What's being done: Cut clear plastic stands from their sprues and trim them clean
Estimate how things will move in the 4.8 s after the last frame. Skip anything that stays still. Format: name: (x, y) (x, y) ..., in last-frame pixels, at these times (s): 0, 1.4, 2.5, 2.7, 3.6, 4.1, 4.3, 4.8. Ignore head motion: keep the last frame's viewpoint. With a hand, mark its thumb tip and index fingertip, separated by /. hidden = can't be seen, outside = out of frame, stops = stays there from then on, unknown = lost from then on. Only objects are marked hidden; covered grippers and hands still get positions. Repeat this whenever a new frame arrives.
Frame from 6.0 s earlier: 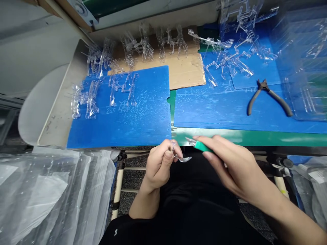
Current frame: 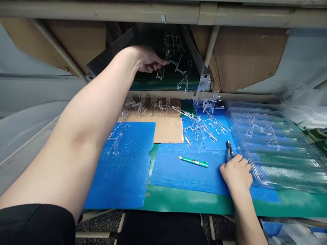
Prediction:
grey-handled cutting pliers: (229, 151) (140, 233) (147, 235) (160, 235) (144, 235) (145, 235) (145, 235) (149, 232)
clear plastic stand: hidden (121, 211) (128, 178) stops
clear plastic stand: hidden (179, 189) (165, 163) (165, 163) (141, 196) (139, 203) (140, 203) (142, 204)
clear plastic sprue: hidden (154, 200) (154, 173) (154, 173) (158, 192) (156, 196) (158, 197) (160, 198)
right hand: (227, 162)/(235, 160) outside/(141, 244) outside outside outside outside outside outside

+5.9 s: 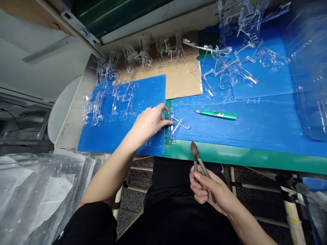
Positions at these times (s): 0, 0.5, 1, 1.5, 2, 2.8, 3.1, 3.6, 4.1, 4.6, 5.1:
green utility knife: (217, 114) (217, 114) (217, 114) (217, 114) (208, 117) (181, 177) (183, 178) (188, 162) (181, 172) (171, 180) (171, 184)
grey-handled cutting pliers: (199, 164) (248, 150) (263, 115) (257, 118) stops
clear plastic stand: (172, 126) (172, 126) (172, 126) (167, 134) (151, 151) (151, 174) (151, 174) (154, 184) (157, 183) stops
clear plastic sprue: (179, 124) (131, 98) hidden hidden hidden hidden hidden hidden hidden hidden hidden
left hand: (173, 124)/(170, 114) (118, 102)/(119, 102) unknown
right hand: (193, 171)/(195, 177) (229, 166)/(232, 157) (216, 120)/(233, 111) (165, 143)/(170, 146) (200, 122)/(201, 120) (163, 188)/(163, 179) (164, 188)/(163, 180) (172, 171)/(172, 165) (168, 183)/(158, 170) (168, 193)/(144, 175) (167, 196)/(144, 174)

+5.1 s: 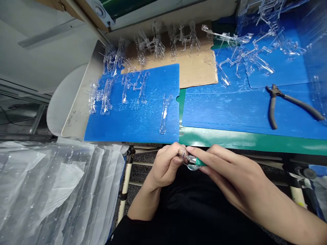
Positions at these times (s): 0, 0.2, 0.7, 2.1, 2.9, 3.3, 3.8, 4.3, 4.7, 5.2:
green utility knife: (200, 163) (201, 160) (210, 142) (199, 157) (199, 168) (202, 159) (225, 162) (218, 181) (288, 187) hidden
clear plastic stand: (187, 161) (187, 159) (182, 157) (171, 155) (174, 162) (177, 160) (178, 168) (178, 163) (206, 152) (218, 181)
left hand: (183, 161)/(186, 164) (183, 159)/(187, 163) (172, 153)/(182, 158) (177, 155)/(177, 158) (178, 157)/(179, 159) (181, 160)/(182, 162) (185, 169)/(185, 169) (183, 167)/(182, 158) (163, 159)/(161, 145) (170, 169)/(157, 146)
right hand: (205, 169)/(185, 146) (205, 168)/(187, 147) (206, 148)/(198, 132) (200, 155)/(192, 148) (197, 168)/(196, 166) (199, 157)/(198, 155) (192, 163)/(195, 156) (186, 162)/(190, 164) (262, 143)/(255, 149) (296, 213)/(276, 204)

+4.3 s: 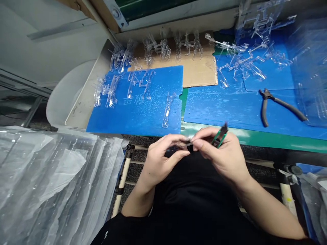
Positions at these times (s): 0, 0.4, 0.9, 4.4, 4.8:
green utility knife: (220, 137) (265, 141) (296, 192) outside (215, 141)
clear plastic stand: (168, 110) (168, 110) (168, 110) (183, 123) (180, 142)
clear plastic stand: (183, 144) (208, 135) (218, 152) hidden hidden
left hand: (187, 150)/(186, 142) (169, 143)/(168, 131) (178, 143)/(167, 127) (208, 130)/(207, 127) (184, 139)/(189, 138)
right hand: (192, 139)/(194, 142) (253, 121)/(248, 131) (276, 168)/(263, 169) outside (211, 143)/(204, 136)

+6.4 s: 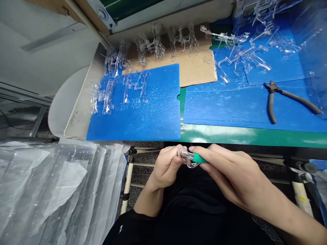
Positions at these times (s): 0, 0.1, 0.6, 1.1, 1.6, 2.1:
green utility knife: (198, 159) (199, 160) (201, 162) (204, 148) (203, 145) (227, 131)
clear plastic stand: (185, 159) (185, 159) (187, 162) (190, 166) (187, 163) (199, 157)
left hand: (182, 158)/(189, 166) (182, 159)/(188, 168) (183, 160)/(186, 167) (185, 162)/(190, 169) (181, 159)/(190, 170) (193, 155)/(207, 142)
right hand: (203, 165)/(186, 151) (205, 166)/(189, 153) (206, 170)/(186, 156) (205, 156)/(191, 144) (202, 150)/(193, 144) (206, 135)/(210, 136)

